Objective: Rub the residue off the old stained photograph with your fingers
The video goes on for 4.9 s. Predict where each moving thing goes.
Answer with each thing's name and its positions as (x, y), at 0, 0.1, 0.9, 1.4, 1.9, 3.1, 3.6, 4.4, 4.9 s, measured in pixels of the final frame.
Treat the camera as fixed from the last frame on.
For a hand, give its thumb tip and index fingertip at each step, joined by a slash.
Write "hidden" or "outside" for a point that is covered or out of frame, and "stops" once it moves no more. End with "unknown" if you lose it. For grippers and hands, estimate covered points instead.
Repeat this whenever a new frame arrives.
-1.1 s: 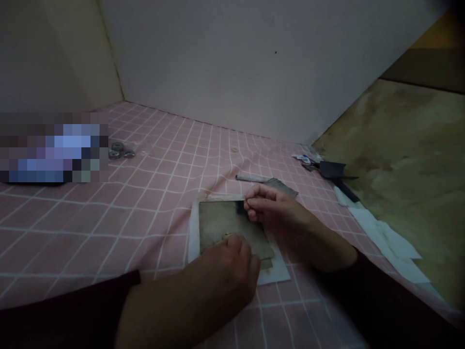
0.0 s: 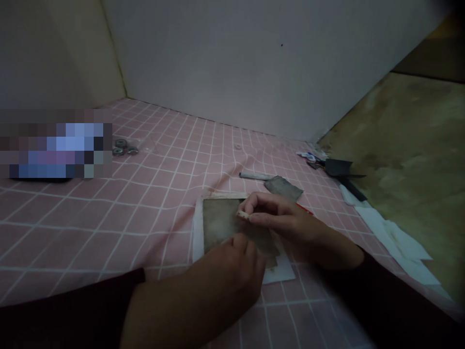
small pale ring: (243, 214) (244, 214) (265, 205) (280, 192) (276, 200) (274, 211) (280, 203) (291, 203) (280, 209)
left hand: (243, 272)/(241, 266) (243, 272)/(241, 266) (253, 278)/(254, 279) (245, 260)/(248, 271) (252, 262)/(249, 268) (259, 274)/(252, 269) (248, 256)/(253, 260) (247, 256)/(254, 254) (249, 256)/(257, 251)
right hand: (250, 219)/(252, 220) (249, 216)/(253, 219) (270, 203)/(272, 206) (284, 193)/(286, 197) (277, 200)/(283, 205) (275, 210)/(280, 214) (282, 205)/(287, 209) (294, 201)/(295, 208) (284, 212)/(282, 213)

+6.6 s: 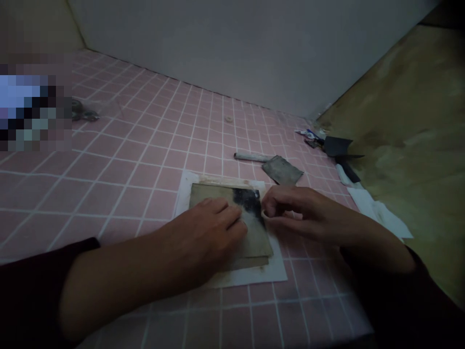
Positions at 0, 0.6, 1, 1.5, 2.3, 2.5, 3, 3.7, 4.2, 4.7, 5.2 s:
small pale ring: (264, 213) (265, 205) (272, 206) (270, 203) (260, 199) (256, 208) (256, 209) (256, 210) (244, 217) (261, 223) (243, 214)
right hand: (272, 220)/(277, 222) (273, 213)/(276, 213) (278, 209)/(280, 213) (275, 204)/(279, 211) (263, 199)/(269, 207) (259, 206)/(265, 213) (254, 206)/(258, 211) (256, 210)/(260, 212) (255, 217)/(256, 219) (259, 223)/(264, 229) (256, 216)/(258, 222)

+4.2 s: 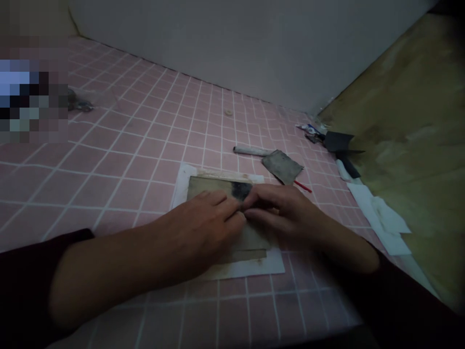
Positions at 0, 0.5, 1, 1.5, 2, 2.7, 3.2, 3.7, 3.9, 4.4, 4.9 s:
small pale ring: (243, 210) (260, 217) (242, 208) (259, 213) (248, 206) (253, 211) (256, 209) (250, 207) (255, 209) (250, 209) (260, 214)
right hand: (254, 211)/(255, 213) (258, 216)/(263, 223) (256, 210)/(258, 215) (259, 211)/(260, 216) (260, 209)/(262, 215) (260, 210)/(264, 218) (259, 210)/(263, 213) (260, 208)/(266, 212) (258, 210)/(265, 214) (257, 210)/(264, 213) (260, 215)/(268, 219)

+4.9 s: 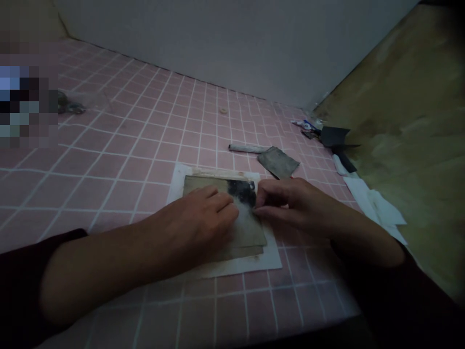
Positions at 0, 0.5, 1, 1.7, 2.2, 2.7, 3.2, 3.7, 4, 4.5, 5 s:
small pale ring: (255, 210) (251, 207) (258, 213) (256, 207) (264, 193) (258, 193) (255, 203) (248, 209) (255, 214) (254, 214) (250, 212)
right hand: (255, 211)/(263, 214) (260, 209)/(266, 212) (258, 212)/(266, 216) (256, 207)/(264, 211) (264, 189)/(258, 185) (260, 192)/(256, 190) (260, 206)/(254, 206) (255, 210)/(251, 213) (259, 214)/(256, 217) (259, 214)/(262, 223) (255, 212)/(263, 223)

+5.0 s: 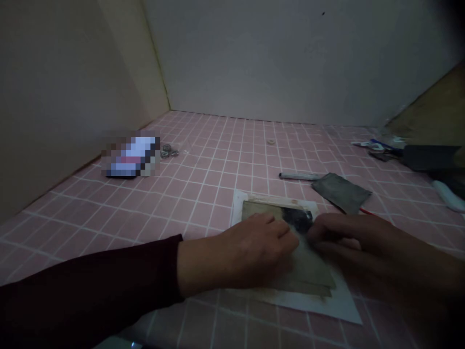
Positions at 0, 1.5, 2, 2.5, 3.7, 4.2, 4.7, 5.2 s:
small pale ring: (311, 242) (325, 255) (318, 242) (328, 258) (314, 236) (330, 263) (318, 240) (340, 219)
right hand: (317, 243)/(328, 257) (330, 259)/(334, 260) (328, 250)/(328, 248) (332, 263)/(332, 260) (324, 244)/(325, 243) (333, 265)/(331, 262) (325, 245)/(327, 244) (344, 219)/(348, 219)

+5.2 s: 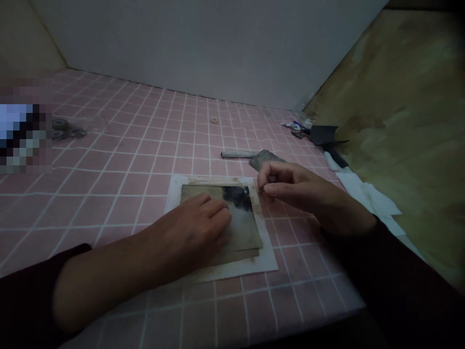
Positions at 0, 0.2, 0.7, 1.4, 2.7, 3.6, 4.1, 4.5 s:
small pale ring: (262, 190) (259, 188) (263, 180) (251, 216) (254, 216) (256, 211) (243, 217) (243, 216)
right hand: (264, 189)/(269, 189) (259, 187)/(261, 187) (264, 177)/(262, 170) (256, 217)/(259, 221) (255, 217)/(259, 220) (256, 215)/(259, 217) (254, 215)/(256, 218) (252, 215)/(252, 219)

